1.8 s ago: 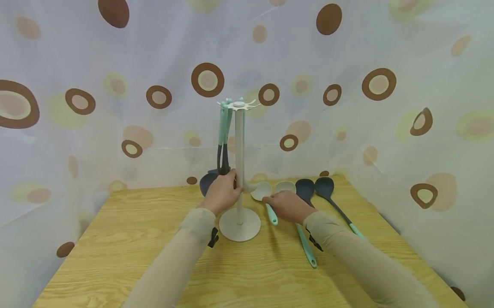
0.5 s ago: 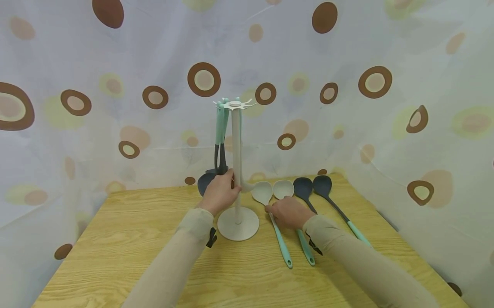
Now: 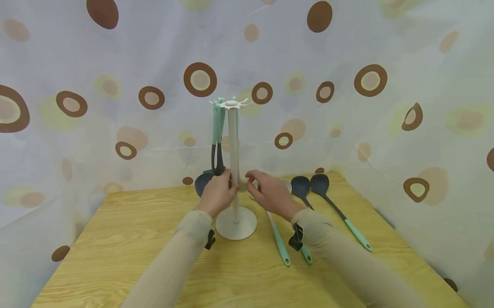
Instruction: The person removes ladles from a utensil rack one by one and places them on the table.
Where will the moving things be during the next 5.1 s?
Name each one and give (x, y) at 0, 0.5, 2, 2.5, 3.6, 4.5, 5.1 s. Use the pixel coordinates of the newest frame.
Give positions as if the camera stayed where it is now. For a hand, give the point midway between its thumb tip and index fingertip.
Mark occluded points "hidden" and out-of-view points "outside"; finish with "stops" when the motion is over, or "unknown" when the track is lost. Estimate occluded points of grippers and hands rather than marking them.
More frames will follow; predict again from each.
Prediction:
black ladle with mint handle: (214, 151) (214, 151) (232, 153) (232, 155) (224, 158) (176, 202) (164, 217)
white utensil rack: (235, 169) (235, 169) (245, 166) stops
left hand: (243, 182) (244, 180) (237, 176) (239, 170) (232, 177) (190, 204) (176, 218)
right hand: (253, 179) (240, 170) (248, 169) stops

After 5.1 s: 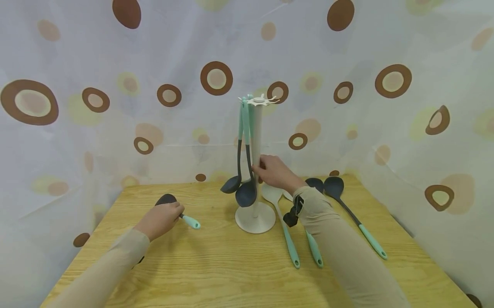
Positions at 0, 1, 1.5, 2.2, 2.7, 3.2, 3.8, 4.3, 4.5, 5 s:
black ladle with mint handle: (178, 212) (165, 232) (164, 233) (146, 232) (146, 231) (147, 231) (158, 220) stops
left hand: (188, 214) (179, 225) (175, 226) (166, 223) (164, 222) (165, 221) (203, 202) (245, 174) (255, 166) (256, 164)

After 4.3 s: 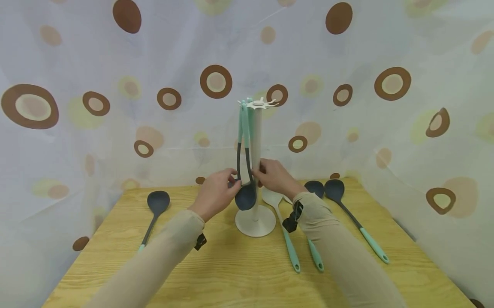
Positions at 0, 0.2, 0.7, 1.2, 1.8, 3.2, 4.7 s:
black ladle with mint handle: (248, 156) (248, 156) (247, 155) (239, 154) (222, 159) (198, 225) (180, 236)
left hand: (245, 177) (254, 169) (256, 167) (251, 163) (236, 171) (207, 227) (193, 227)

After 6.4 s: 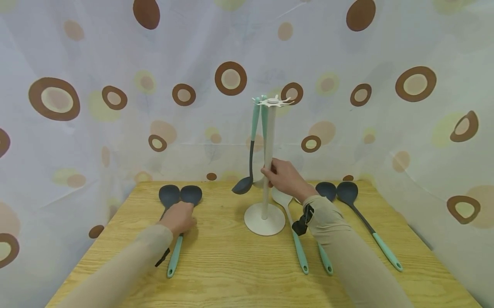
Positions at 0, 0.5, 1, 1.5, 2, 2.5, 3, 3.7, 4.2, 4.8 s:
black ladle with mint handle: (252, 147) (252, 147) (250, 148) (249, 149) (236, 147) (227, 174) (221, 201) (217, 215) (212, 226) (211, 226)
left hand: (200, 217) (230, 197) (255, 160) (257, 162) (247, 158) (235, 182) (230, 202) (227, 210) (222, 217) (223, 218)

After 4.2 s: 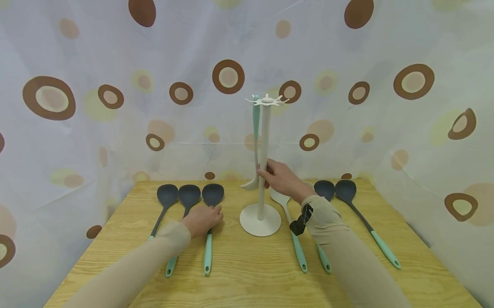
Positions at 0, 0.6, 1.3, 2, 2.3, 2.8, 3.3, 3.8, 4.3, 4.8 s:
white ladle with mint handle: (256, 145) (256, 145) (256, 145) (256, 145) (256, 145) (256, 148) (254, 145) (251, 143) (242, 155) (241, 187)
left hand: (220, 216) (221, 217) (222, 217) (221, 214) (235, 195) (261, 159) (258, 155) (254, 151) (247, 165) (245, 189)

